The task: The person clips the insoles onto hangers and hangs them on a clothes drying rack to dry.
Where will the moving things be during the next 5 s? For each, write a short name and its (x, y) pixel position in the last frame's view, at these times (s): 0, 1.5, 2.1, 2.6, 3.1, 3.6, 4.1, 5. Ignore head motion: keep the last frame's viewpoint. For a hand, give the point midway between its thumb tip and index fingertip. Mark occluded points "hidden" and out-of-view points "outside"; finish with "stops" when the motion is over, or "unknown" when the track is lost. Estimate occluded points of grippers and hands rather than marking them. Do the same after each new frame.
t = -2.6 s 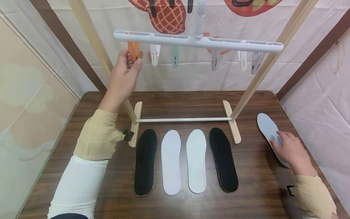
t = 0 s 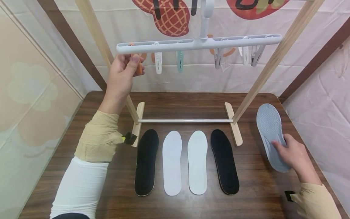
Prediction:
light blue insole: (272, 137) (249, 130) (236, 127) (227, 125) (220, 122) (213, 122) (206, 120) (195, 118)
right hand: (269, 140) (247, 134) (234, 130) (227, 129) (221, 127) (213, 126) (207, 126) (194, 123)

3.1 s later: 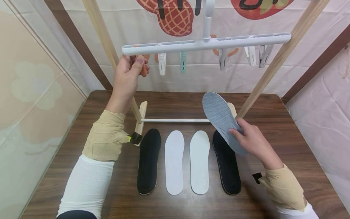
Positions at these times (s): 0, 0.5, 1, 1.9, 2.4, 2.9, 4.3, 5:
light blue insole: (223, 122) (216, 121) (209, 120) (198, 118) (193, 117) (187, 116) (172, 111) (167, 111)
right hand: (223, 127) (216, 126) (210, 125) (197, 123) (193, 123) (188, 122) (174, 119) (167, 117)

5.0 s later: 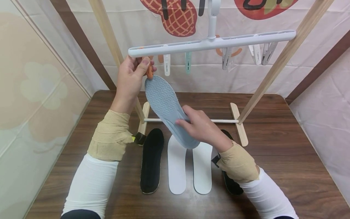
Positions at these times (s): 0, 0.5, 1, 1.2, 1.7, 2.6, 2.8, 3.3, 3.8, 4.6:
light blue insole: (170, 111) (166, 112) (163, 112) (162, 111) (159, 111) (156, 111) (155, 111) (154, 106) (154, 98) (156, 98)
right hand: (170, 118) (165, 120) (162, 119) (160, 118) (157, 119) (153, 119) (153, 119) (156, 117) (166, 121) (177, 125)

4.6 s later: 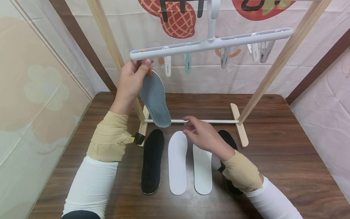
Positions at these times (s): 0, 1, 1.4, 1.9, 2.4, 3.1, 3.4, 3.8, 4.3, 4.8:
black insole: (229, 140) (229, 140) (229, 140) (229, 140) (229, 140) (229, 140) (229, 140) (229, 140) (229, 140) (233, 165)
right hand: (176, 125) (199, 129) (206, 130) (211, 133) (219, 137) (226, 145) (227, 148) (228, 152) (231, 157) (229, 160)

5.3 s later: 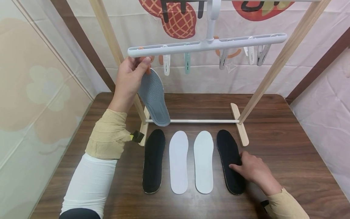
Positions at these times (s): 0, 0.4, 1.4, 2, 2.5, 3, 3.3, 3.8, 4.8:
black insole: (231, 162) (230, 161) (231, 155) (229, 152) (225, 149) (223, 146) (220, 144) (216, 142) (212, 139)
left hand: (142, 55) (143, 56) (143, 56) (143, 55) (143, 56) (142, 55) (143, 56) (144, 57) (147, 61)
right hand: (228, 162) (228, 162) (227, 156) (226, 154) (223, 151) (220, 148) (216, 147) (212, 144) (210, 141)

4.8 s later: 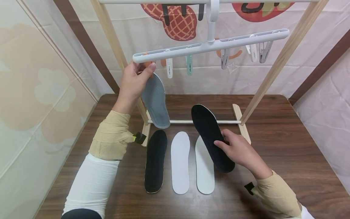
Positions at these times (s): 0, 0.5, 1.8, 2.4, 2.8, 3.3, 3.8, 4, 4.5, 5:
black insole: (212, 138) (210, 137) (207, 135) (206, 134) (206, 133) (205, 133) (204, 132) (204, 132) (202, 132) (201, 131)
left hand: (148, 62) (145, 63) (154, 72) (159, 72) (161, 68) (163, 62) stops
right hand: (210, 141) (208, 140) (205, 137) (204, 136) (204, 136) (204, 137) (202, 136) (202, 136) (200, 136) (198, 135)

